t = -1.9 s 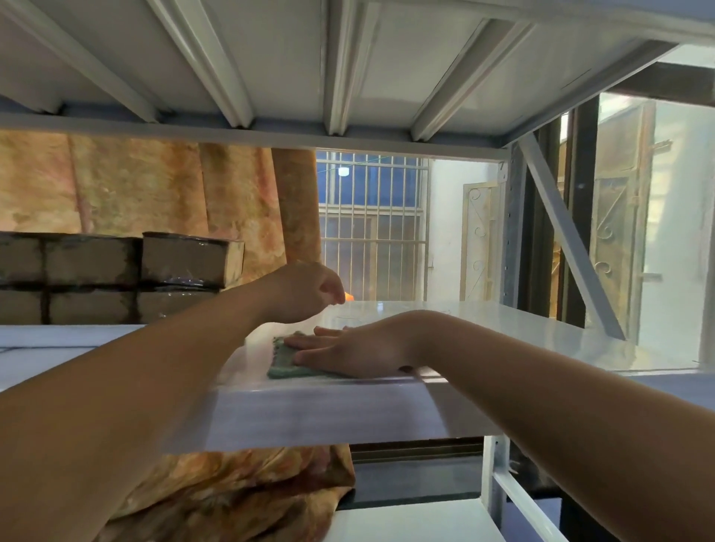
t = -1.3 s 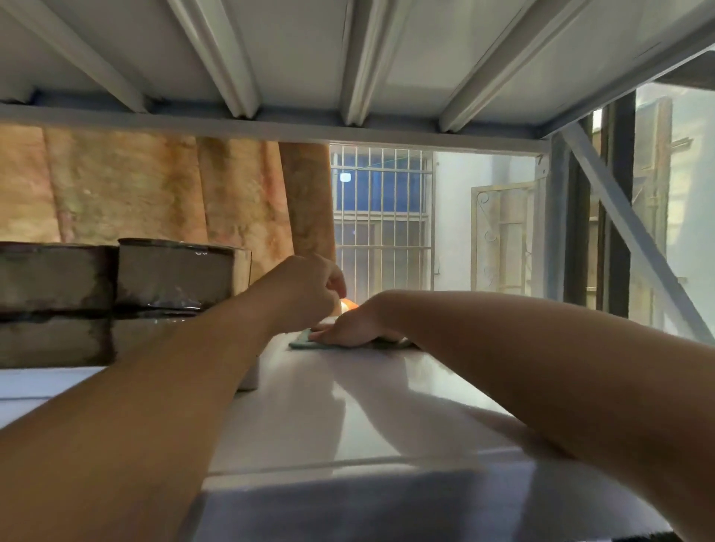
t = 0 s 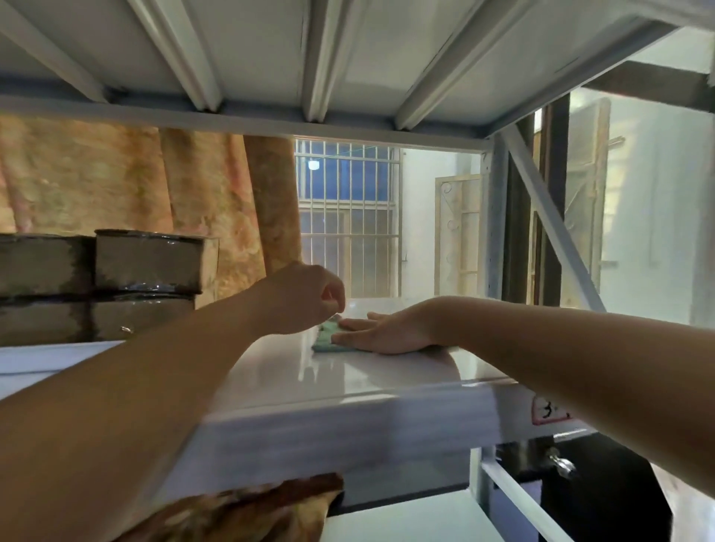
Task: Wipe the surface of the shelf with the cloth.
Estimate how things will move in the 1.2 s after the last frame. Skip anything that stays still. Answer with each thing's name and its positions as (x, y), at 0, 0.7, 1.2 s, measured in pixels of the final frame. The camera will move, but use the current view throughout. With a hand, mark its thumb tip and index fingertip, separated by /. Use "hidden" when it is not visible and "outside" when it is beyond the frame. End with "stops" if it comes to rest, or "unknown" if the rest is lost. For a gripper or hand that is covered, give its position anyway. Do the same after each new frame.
green cloth: (335, 339) (416, 367) (418, 334)
left hand: (333, 297)/(344, 314) (381, 299)/(393, 316) (397, 308)/(399, 317)
right hand: (328, 331)/(336, 320) (417, 366)/(396, 339) (410, 328)/(402, 319)

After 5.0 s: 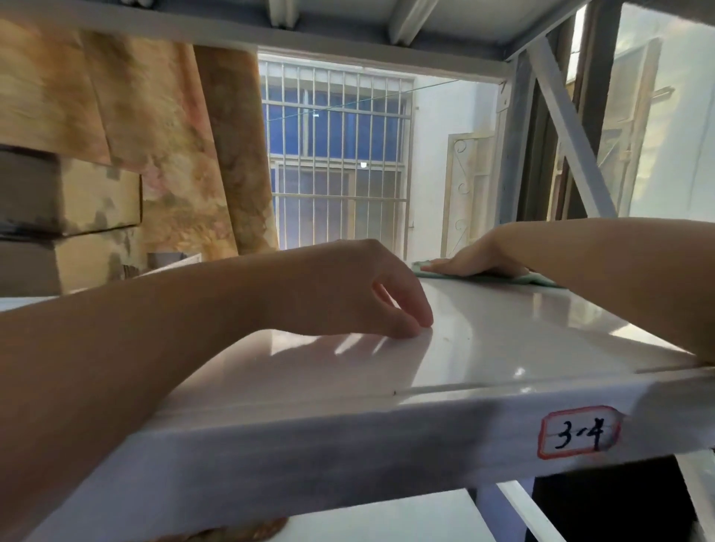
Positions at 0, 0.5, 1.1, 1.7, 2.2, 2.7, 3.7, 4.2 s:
green cloth: hidden (434, 265) (501, 288) (331, 350) (43, 372) (329, 336) (389, 343) (267, 320)
left hand: (429, 325)/(446, 324) (431, 319)/(439, 320) (394, 293)/(398, 302) (397, 251)/(408, 274) (254, 271)/(271, 292) (351, 285)/(357, 305) (371, 276)/(378, 281) (302, 239)/(308, 251)

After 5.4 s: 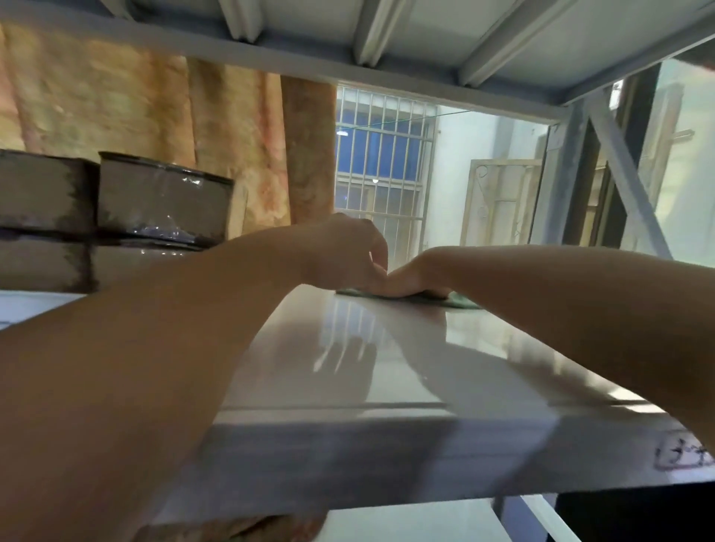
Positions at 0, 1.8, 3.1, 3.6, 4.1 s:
green cloth: (402, 296) (536, 331) (477, 289) (521, 312) (602, 347)
left hand: (389, 267)/(384, 276) (524, 319)/(535, 321) (488, 316)/(497, 308) (490, 300)/(497, 300) (498, 317)/(516, 330)
right hand: (349, 288)/(389, 322) (501, 315)/(488, 307) (469, 281)/(485, 283) (513, 305)/(509, 297) (602, 347)/(576, 322)

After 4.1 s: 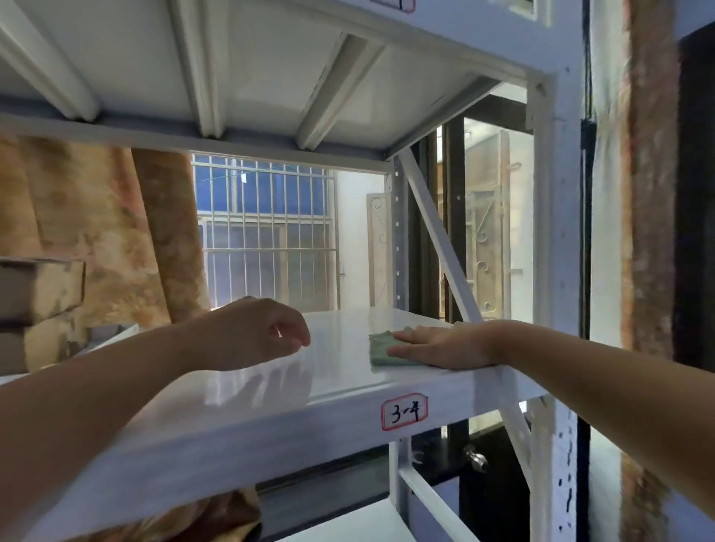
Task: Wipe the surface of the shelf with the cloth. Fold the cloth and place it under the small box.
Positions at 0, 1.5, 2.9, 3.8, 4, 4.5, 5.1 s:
green cloth: (397, 349) (169, 398) (256, 371) (282, 363) (267, 362) (256, 370) (277, 381)
left hand: (304, 342)/(314, 350) (196, 292)/(212, 288) (228, 365)/(243, 367) (194, 343)/(199, 357) (177, 343)/(180, 363) (136, 277)/(159, 275) (207, 458)/(263, 379)
right hand: (385, 350)/(388, 332) (84, 420)/(114, 377) (309, 354)/(308, 345) (390, 366)/(353, 358) (389, 352)/(379, 363) (336, 295)/(326, 298) (342, 307)/(331, 310)

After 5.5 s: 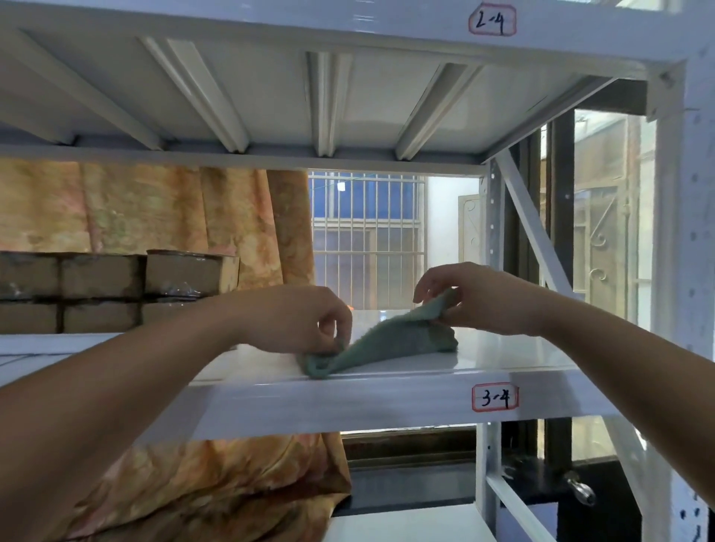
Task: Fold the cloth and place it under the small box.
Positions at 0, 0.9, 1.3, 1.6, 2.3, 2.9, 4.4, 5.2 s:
green cloth: (385, 340) (336, 276) (335, 286) (335, 290) (361, 289) (333, 270) (346, 318) (345, 327)
left hand: (341, 343)/(346, 349) (329, 227)/(327, 219) (335, 244)/(332, 230) (340, 234)/(335, 228) (340, 303)/(332, 301) (305, 248)/(304, 229) (314, 305)/(323, 307) (316, 315)/(314, 320)
right hand: (435, 319)/(416, 305) (333, 230)/(328, 228) (337, 241)/(338, 240) (336, 244)/(332, 237) (371, 245)/(367, 243) (369, 257)/(363, 254) (382, 307)/(379, 308) (371, 313)/(365, 315)

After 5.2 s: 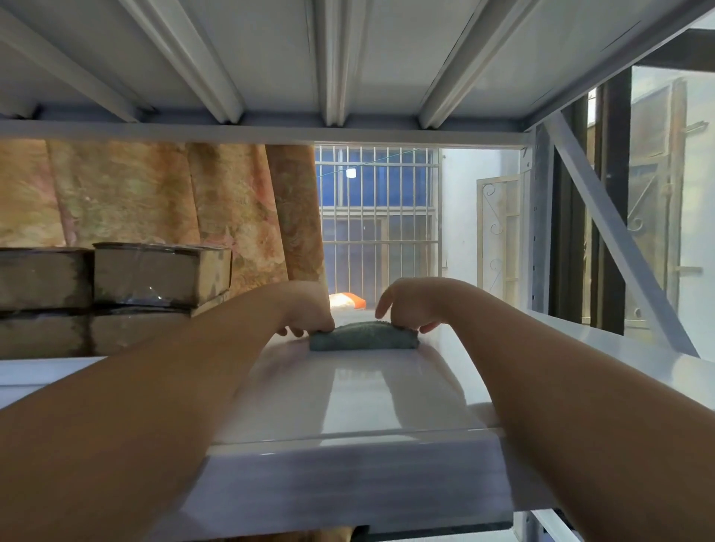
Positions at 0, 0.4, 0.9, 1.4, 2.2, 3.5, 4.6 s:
green cloth: (363, 336) (363, 339) (351, 264) (285, 238) (142, 311) (143, 338) (149, 344)
left hand: (326, 322)/(325, 327) (340, 330)/(325, 337) (339, 250)/(336, 237) (260, 221)/(262, 217) (86, 317)/(99, 299) (87, 340)/(126, 306) (109, 357)/(129, 333)
right hand: (397, 319)/(387, 320) (375, 328)/(375, 330) (356, 261)/(358, 251) (318, 241)/(321, 249) (191, 317)/(180, 298) (215, 318)/(178, 314) (174, 338)/(145, 330)

